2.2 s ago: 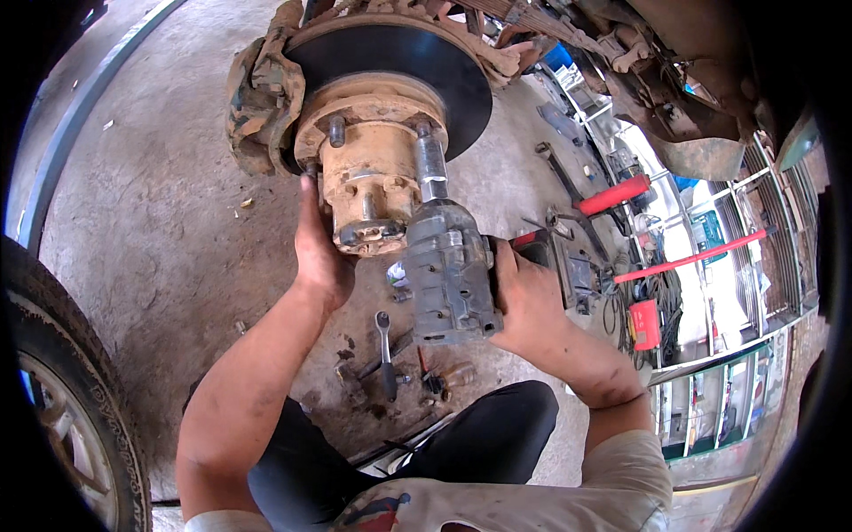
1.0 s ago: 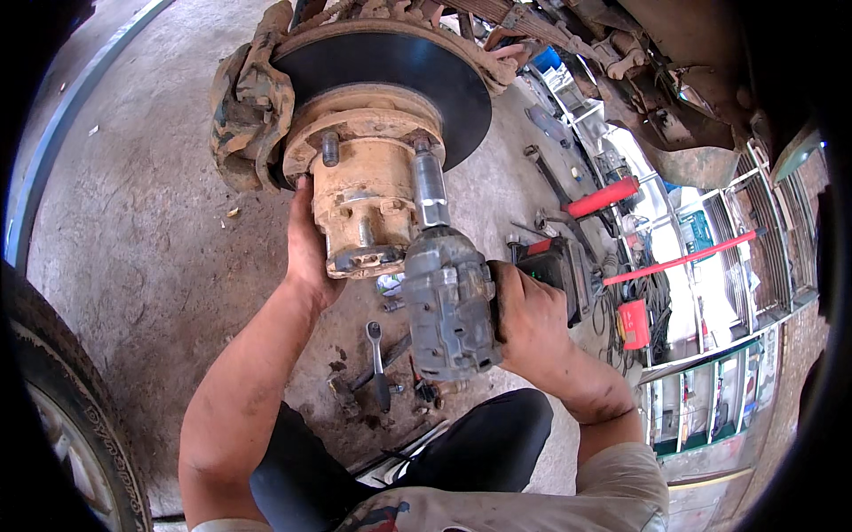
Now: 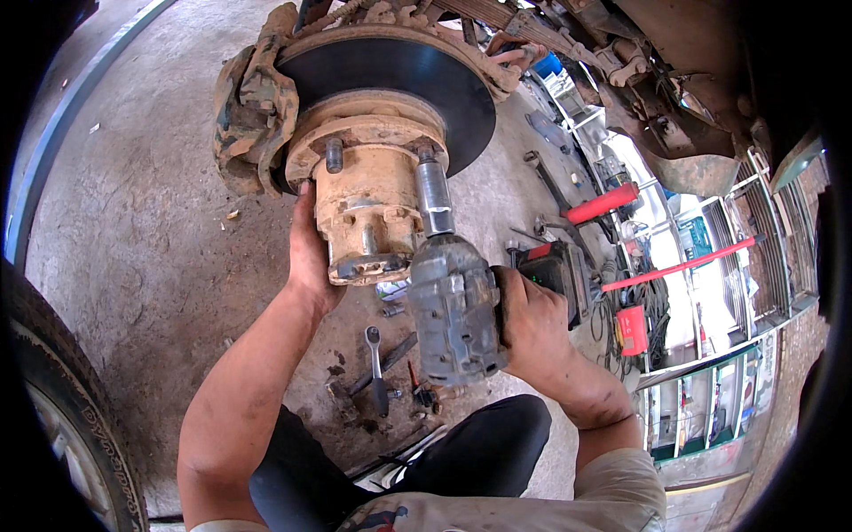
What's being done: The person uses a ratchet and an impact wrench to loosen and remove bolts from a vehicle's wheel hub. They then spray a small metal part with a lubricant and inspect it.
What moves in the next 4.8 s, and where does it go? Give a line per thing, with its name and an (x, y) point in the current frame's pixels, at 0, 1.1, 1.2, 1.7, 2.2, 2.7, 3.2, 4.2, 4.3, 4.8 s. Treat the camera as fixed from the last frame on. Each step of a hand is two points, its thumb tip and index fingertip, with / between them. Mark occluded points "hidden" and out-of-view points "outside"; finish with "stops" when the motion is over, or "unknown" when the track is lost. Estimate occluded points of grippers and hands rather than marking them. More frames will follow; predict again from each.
right hand: (488, 316)/(496, 274) (484, 320)/(495, 275) (483, 320)/(495, 275) (490, 320)/(497, 274) (497, 314)/(500, 268) (450, 313)/(478, 263) (413, 305)/(422, 287) (392, 315)/(406, 292) (390, 315)/(405, 293) (389, 314)/(401, 302)

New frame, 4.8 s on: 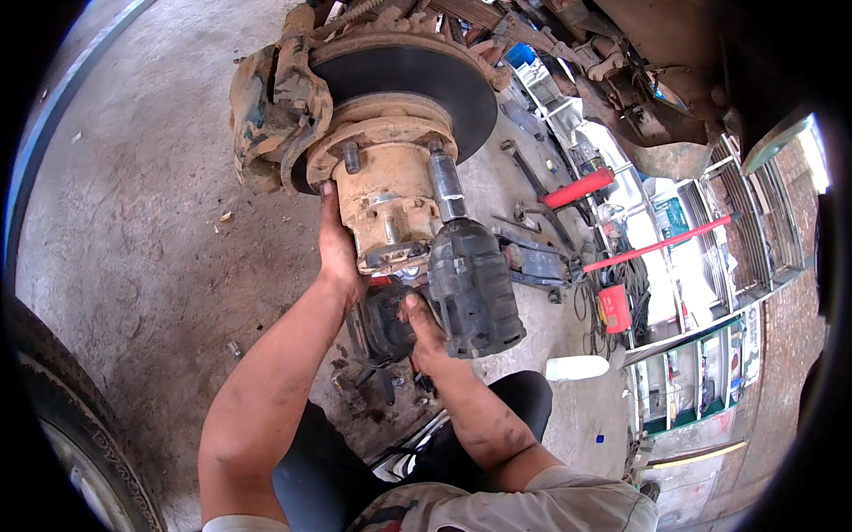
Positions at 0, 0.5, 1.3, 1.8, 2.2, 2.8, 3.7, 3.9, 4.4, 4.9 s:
right hand: (404, 300)/(413, 288) (401, 305)/(408, 289) (413, 294)/(430, 269) (413, 299)/(422, 276) (422, 296)/(438, 272) (439, 290)/(437, 266) (441, 288)/(438, 259) (438, 289)/(439, 262) (438, 287)/(442, 261) (430, 295)/(437, 278)

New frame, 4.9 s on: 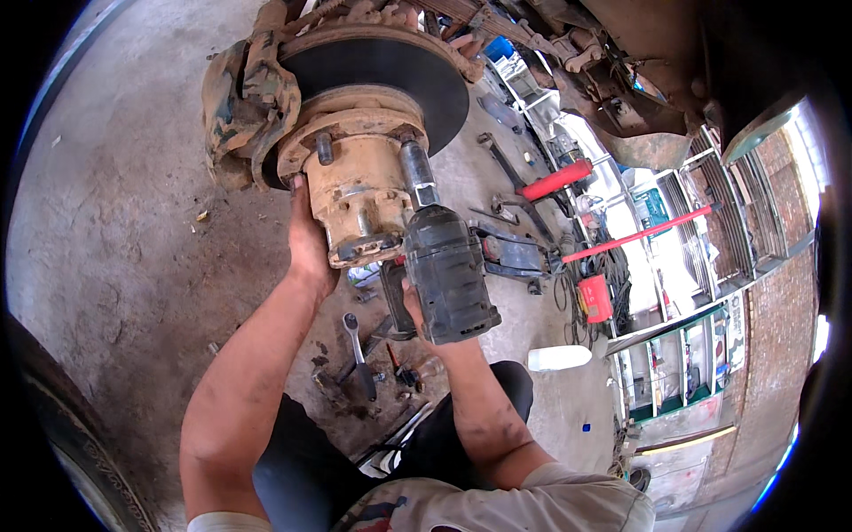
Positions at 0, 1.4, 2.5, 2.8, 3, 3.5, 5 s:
cordless impact wrench with chrome socket: (447, 273) (445, 283) (418, 289) (433, 318) (468, 321) (499, 316) (432, 420)
steel lug nut: hidden hidden hidden hidden (376, 241) (471, 302) (535, 299)
left hand: (298, 178)/(339, 172) (299, 180)/(348, 175) (294, 189)/(336, 186) (307, 239)/(323, 265) (408, 288)/(379, 259) (533, 348)/(523, 309) (528, 322)/(521, 293)
right hand: (404, 289)/(411, 271) (371, 298)/(376, 284) (359, 304)/(369, 285) (381, 342)/(398, 301) (431, 361)/(413, 314) (492, 354)/(463, 326) (452, 400)/(415, 399)

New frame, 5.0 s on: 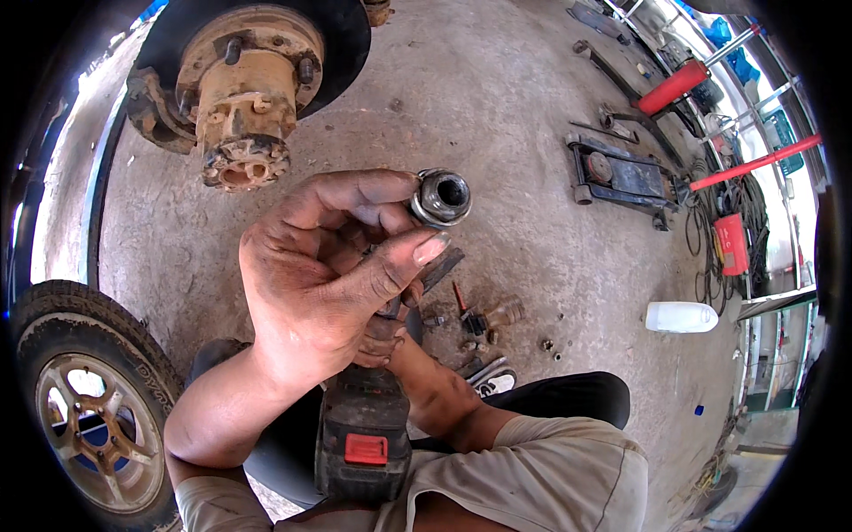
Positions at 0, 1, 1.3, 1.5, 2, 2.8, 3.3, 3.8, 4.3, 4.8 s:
cordless impact wrench with chrome socket: (370, 386) (510, 263) (514, 265) (514, 266) (514, 263) (530, 257) (544, 242) (534, 240) (528, 239) (525, 241)
steel lug nut: (446, 196) (378, 263) (383, 255) (382, 253) (379, 246) (382, 239) (370, 215) (353, 203) (348, 218) (353, 215)
left hand: (424, 248)/(399, 183) (380, 304)/(375, 240) (376, 287)/(378, 235) (374, 282)/(380, 232) (368, 278)/(355, 214) (389, 255)/(373, 186) (341, 189)/(366, 189) (305, 173)/(361, 191) (305, 181)/(369, 184) (306, 197)/(365, 161)
right hand: (417, 366)/(352, 352) (532, 287)/(487, 245) (540, 290)/(497, 248) (537, 291)/(495, 248) (527, 297)/(483, 254) (517, 295)/(473, 250) (518, 286)/(481, 237) (505, 287)/(483, 225) (500, 286)/(485, 217) (500, 287)/(464, 236)

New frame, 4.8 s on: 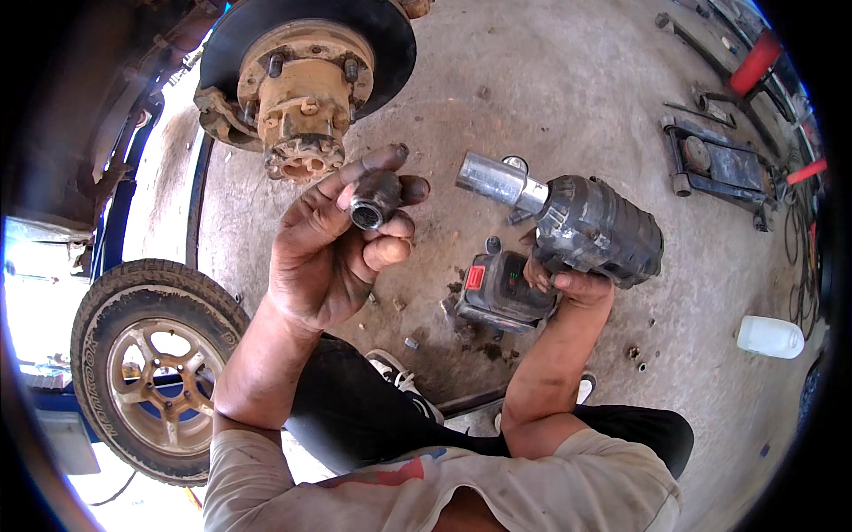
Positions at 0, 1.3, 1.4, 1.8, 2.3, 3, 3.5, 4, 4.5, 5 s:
cordless impact wrench with chrome socket: (592, 231) (572, 218) (570, 217) (553, 216) (543, 225) (547, 226) (546, 222) (550, 219) (572, 141) (603, 149)
steel lug nut: (374, 201) (296, 165) (290, 159) (285, 155) (295, 184) (291, 201) (288, 213) (401, 240) (521, 316) (526, 388)
left hand: (322, 187)/(389, 149) (297, 191)/(324, 133) (288, 184)/(318, 131) (262, 176)/(314, 141) (267, 183)/(321, 169) (253, 185)/(318, 171) (251, 176)/(314, 188) (345, 171)/(413, 243) (507, 254)/(518, 316) (533, 369)/(514, 382)
right hand: (559, 282)/(529, 224) (551, 276)/(535, 207) (549, 276)/(532, 208) (544, 275)/(525, 210) (546, 279)/(526, 214) (547, 278)/(527, 215) (547, 275)/(527, 215) (544, 269)/(526, 211) (585, 194)/(585, 137) (633, 176)/(632, 150)

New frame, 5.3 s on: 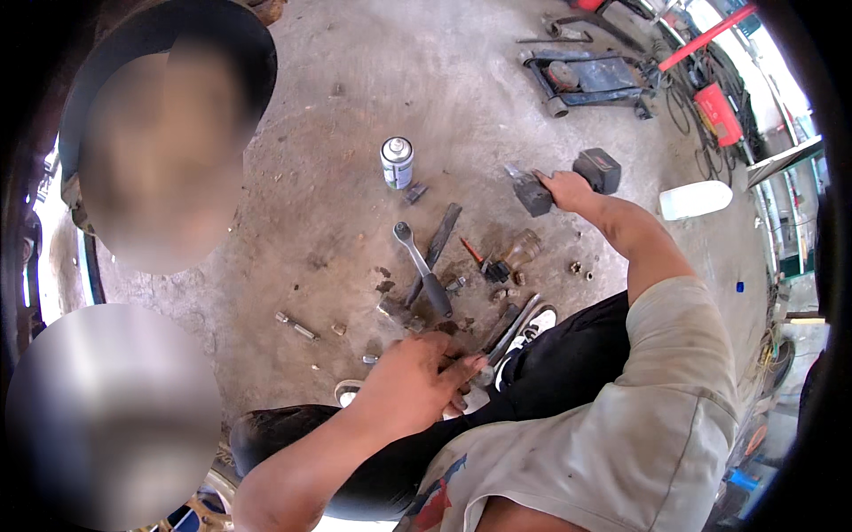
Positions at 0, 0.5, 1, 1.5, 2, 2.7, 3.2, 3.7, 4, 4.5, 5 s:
cordless impact wrench with chrome socket: (535, 193) (549, 204) (549, 204) (549, 204) (549, 204) (549, 204) hidden hidden hidden hidden hidden
steel lug nut: (483, 374) (469, 358) (451, 338) (428, 313) (359, 268) (367, 259) (371, 262) (375, 257) (380, 250) (382, 238) (383, 225)
lubricant spray can: (397, 162) (403, 162) (477, 133) (532, 148) stops
left hand: (477, 367)/(464, 372) (464, 376)/(444, 374) (439, 379)/(425, 379) (414, 327)/(401, 278) (331, 280)/(358, 255) (333, 261)/(377, 227) (327, 245)/(381, 245) (347, 245)/(385, 230) (356, 251)/(391, 221) (352, 242)/(400, 209) (344, 236)/(393, 195)
right hand: (556, 194)/(534, 168) (440, 184)/(426, 139) (448, 111)/(451, 96) (518, 135)/(523, 114) (487, 126)/(489, 112) (405, 277)/(372, 230) (402, 279)/(380, 229) (405, 278)/(382, 225) (406, 263)/(386, 215) (404, 245)/(379, 207) (412, 221)/(373, 219)

